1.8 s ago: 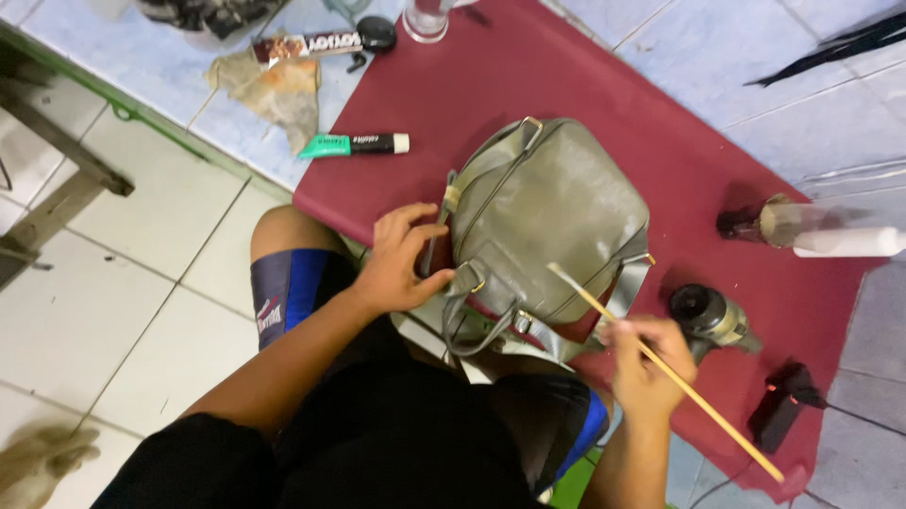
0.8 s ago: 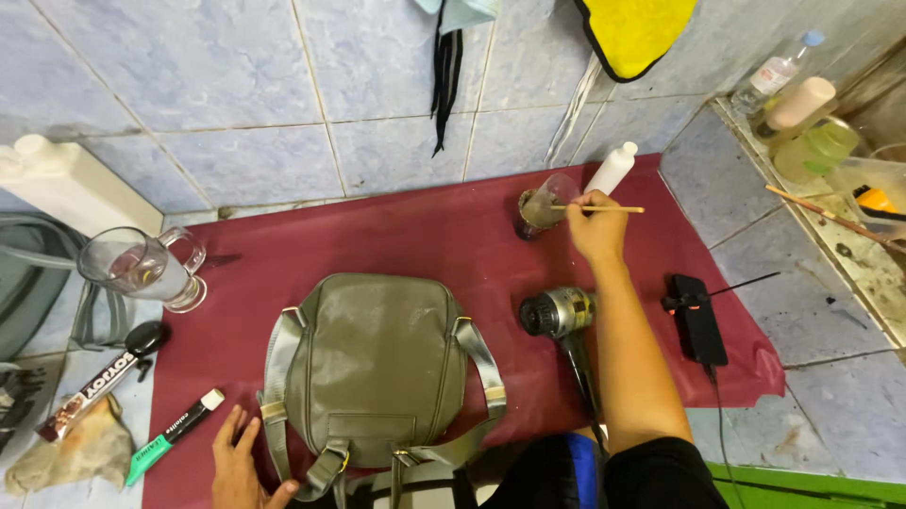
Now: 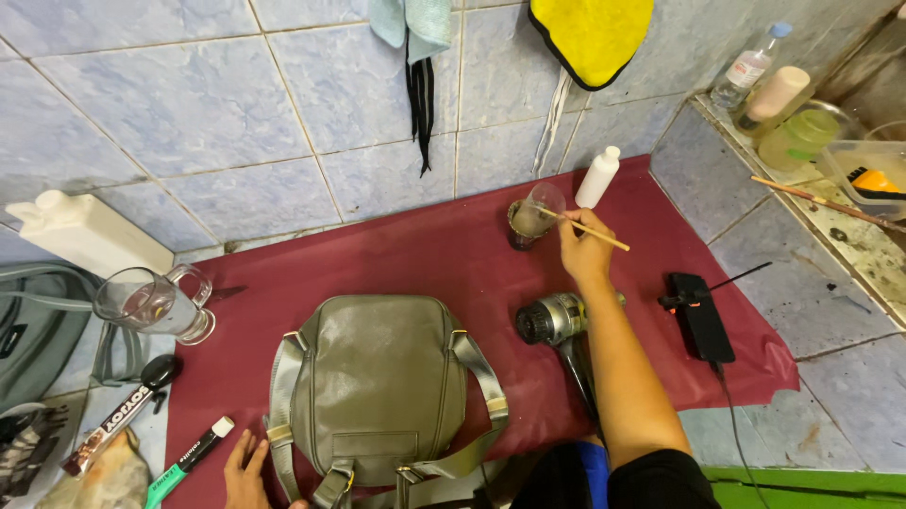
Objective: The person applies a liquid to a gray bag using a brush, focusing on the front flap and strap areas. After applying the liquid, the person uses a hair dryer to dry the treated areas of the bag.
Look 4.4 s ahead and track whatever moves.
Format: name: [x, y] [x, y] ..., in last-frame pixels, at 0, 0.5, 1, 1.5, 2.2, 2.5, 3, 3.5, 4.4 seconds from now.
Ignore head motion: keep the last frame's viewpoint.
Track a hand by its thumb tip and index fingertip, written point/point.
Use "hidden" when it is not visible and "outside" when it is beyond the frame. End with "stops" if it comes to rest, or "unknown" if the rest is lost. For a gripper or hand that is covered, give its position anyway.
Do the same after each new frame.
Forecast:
long wooden paintbrush: [582, 228] [591, 222] [570, 238] [574, 240] [521, 396] [431, 457] [430, 454] [408, 458] [394, 484]
right hand: [564, 216]/[562, 218] [579, 212]/[579, 210] [559, 226]/[557, 225] [561, 229]/[559, 229] [487, 389]/[488, 376] [393, 451]/[387, 447] [392, 451]/[382, 455] [375, 451]/[366, 453] [363, 476]/[356, 481]

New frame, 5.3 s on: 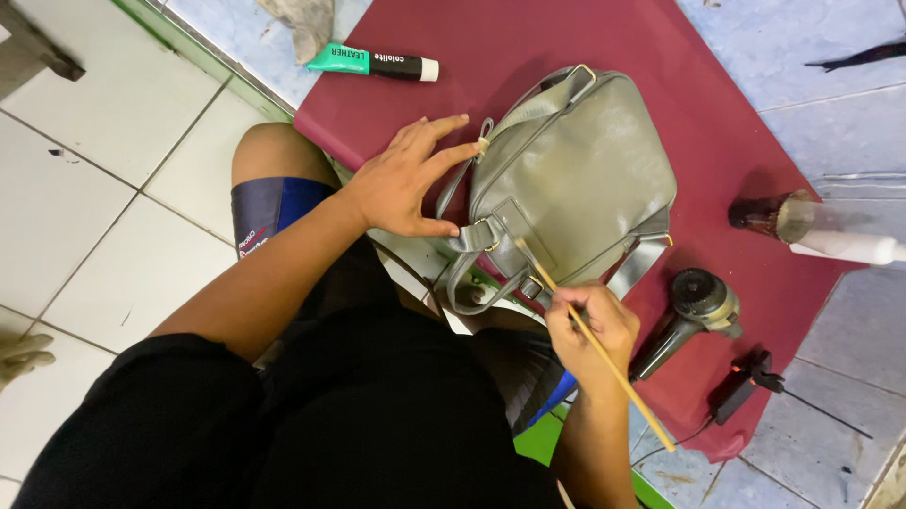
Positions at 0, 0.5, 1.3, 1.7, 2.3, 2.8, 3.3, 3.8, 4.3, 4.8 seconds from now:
long wooden paintbrush: [595, 344] [586, 360] [573, 362] [557, 355] [586, 358] [607, 356] [600, 304] [645, 307] [648, 357] [649, 371]
right hand: [562, 293]/[559, 298] [561, 307]/[555, 315] [553, 314]/[543, 323] [533, 314]/[530, 322] [562, 307]/[556, 317] [577, 303]/[574, 311] [573, 268]/[566, 269] [598, 277]/[600, 278] [614, 315]/[614, 313] [623, 326]/[621, 329]

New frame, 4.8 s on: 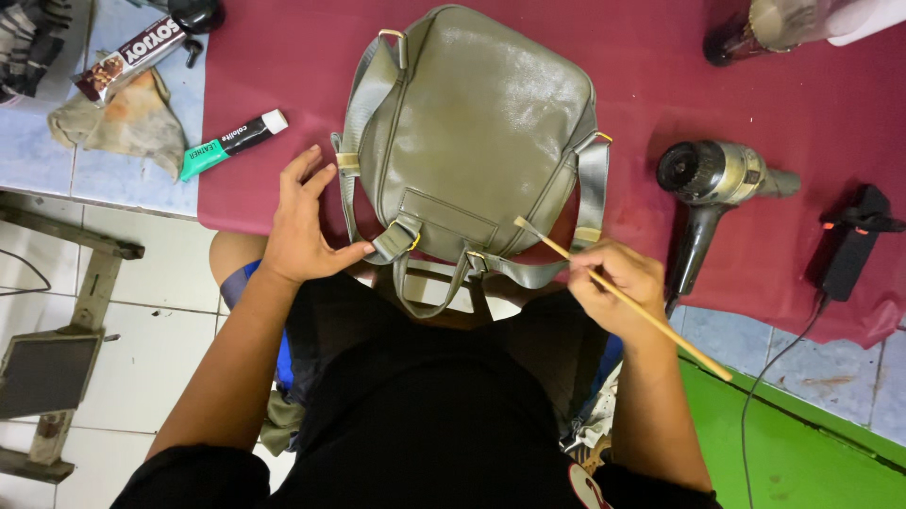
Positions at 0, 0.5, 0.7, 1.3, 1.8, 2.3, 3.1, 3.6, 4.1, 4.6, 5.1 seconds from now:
long wooden paintbrush: [623, 298] [639, 284] [642, 276] [582, 256] [496, 242] [471, 251] [517, 244] [562, 258] [527, 303] [481, 275] [542, 272]
left hand: [377, 248]/[334, 166] [374, 248]/[334, 171] [374, 248]/[334, 169] [371, 252]/[332, 173] [362, 257]/[328, 175] [355, 260]/[323, 175] [369, 256]/[333, 172] stops
right hand: [576, 262]/[571, 267] [598, 254]/[590, 252] [590, 250]/[587, 251] [531, 232]/[527, 233] [443, 220]/[433, 220] [420, 230]/[409, 237] [479, 224]/[469, 228] [508, 231]/[503, 235] [484, 266]/[477, 273] [436, 247]/[431, 256] [496, 239]/[491, 252]

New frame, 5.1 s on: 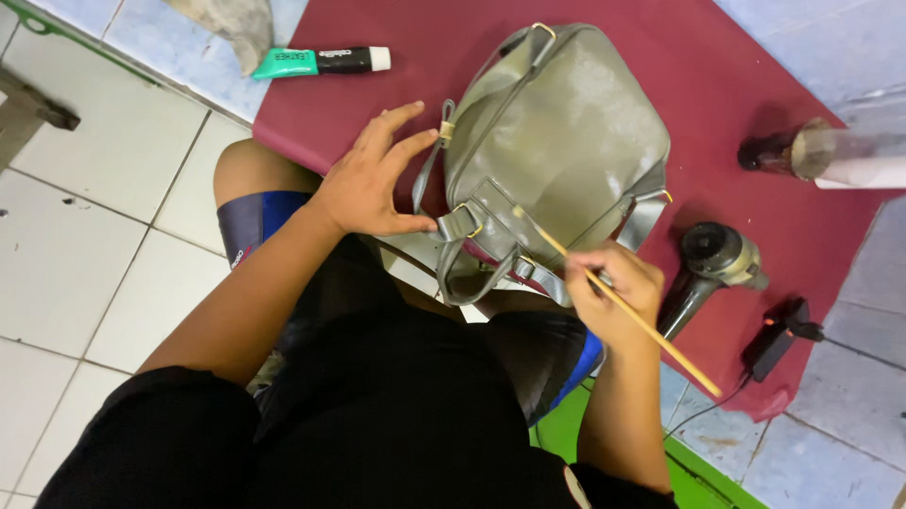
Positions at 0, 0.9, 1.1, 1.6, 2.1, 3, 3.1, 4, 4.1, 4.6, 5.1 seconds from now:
long wooden paintbrush: [616, 300] [646, 341] [640, 337] [647, 317] [590, 266] [706, 356] [779, 368] [871, 201] stops
gray and black hair dryer: [716, 260] [716, 260] [716, 260] [716, 260] [716, 260] [716, 260] [716, 260] [716, 260] [716, 260] [723, 275] [697, 337]
left hand: [439, 230]/[435, 134] [443, 225]/[437, 132] [441, 224]/[435, 132] [441, 226]/[435, 131] [438, 228]/[432, 134] [441, 225]/[436, 127] [441, 226]/[439, 129] [432, 217]/[418, 122] [430, 217]/[418, 123] [420, 223]/[400, 143] [352, 258]/[335, 211]
right hand: [577, 256]/[572, 267] [600, 295]/[600, 304] [595, 295]/[594, 303] [609, 272]/[608, 281] [542, 229]/[543, 232] [663, 301]/[673, 301] [763, 306]/[774, 323] [821, 236]/[899, 251] [756, 276]/[819, 292] [680, 310]/[694, 331] [677, 439]/[644, 383]

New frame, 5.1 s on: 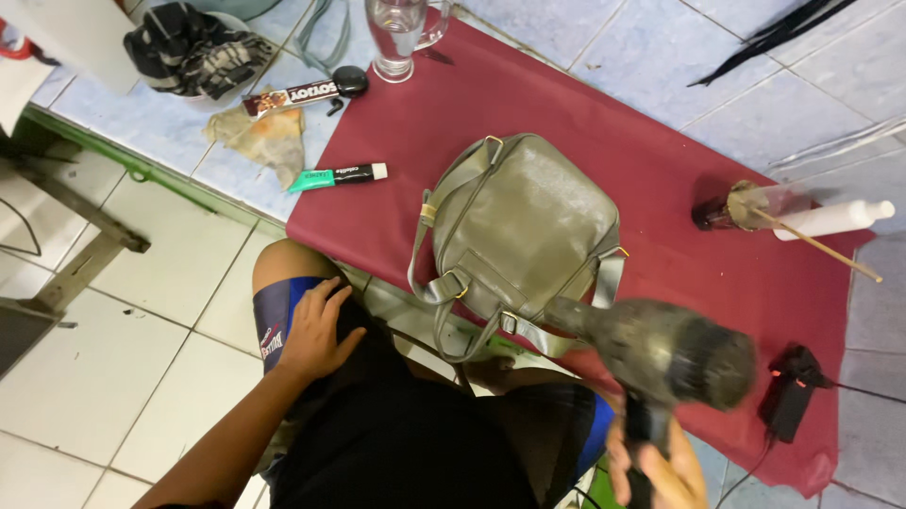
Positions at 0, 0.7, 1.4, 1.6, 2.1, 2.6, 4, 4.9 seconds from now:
gray and black hair dryer: [654, 359] [579, 299] [571, 322] [566, 307] [545, 272] [534, 240] [579, 166] [596, 150]
left hand: [362, 329]/[348, 288] [330, 301]/[329, 273] [330, 278]/[322, 276] [330, 277]/[316, 279] [330, 277]/[312, 282] [328, 277]/[314, 280] [330, 276]/[312, 283] [329, 271]/[312, 269]
right hand: [648, 452]/[618, 409] [578, 385]/[551, 354] [563, 392]/[546, 369] [557, 376]/[541, 345] [535, 334]/[520, 322] [523, 303]/[511, 289] [569, 228]/[558, 220] [575, 216]/[567, 199]

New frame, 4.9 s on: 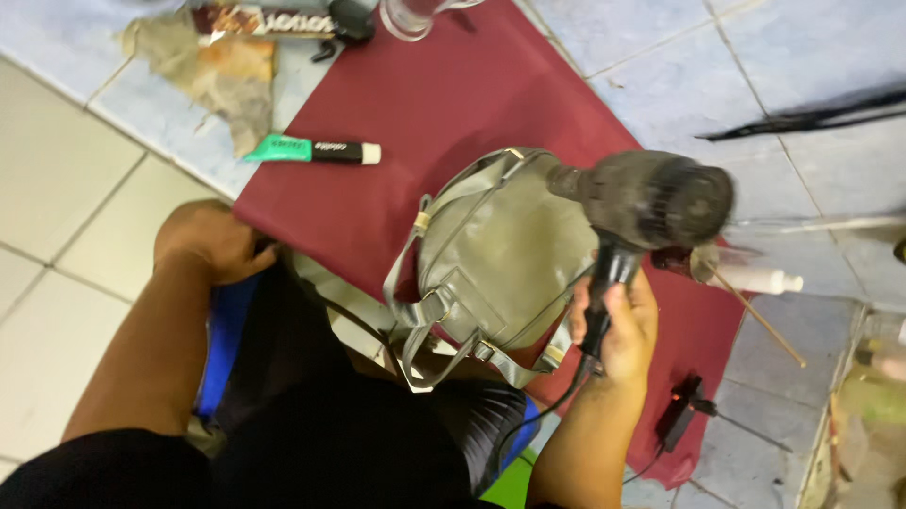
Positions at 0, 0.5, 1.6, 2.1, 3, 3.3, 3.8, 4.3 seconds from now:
gray and black hair dryer: [637, 205] [647, 242] [660, 335] [663, 317] [637, 241] [642, 226] [643, 245] [658, 287]
left hand: [277, 251]/[251, 242] [274, 256]/[264, 243] [653, 384]/[726, 303] [652, 375]/[714, 299] [510, 157]/[523, 154] [508, 156]/[521, 152] [504, 159]/[522, 161] [508, 164]/[521, 167]
right hand: [615, 287]/[597, 253] [625, 320]/[600, 299] [599, 395]/[590, 380] [625, 335]/[646, 329] [608, 293]/[637, 277] [613, 268]/[641, 261] [613, 292]/[638, 285] [627, 332]/[651, 318]

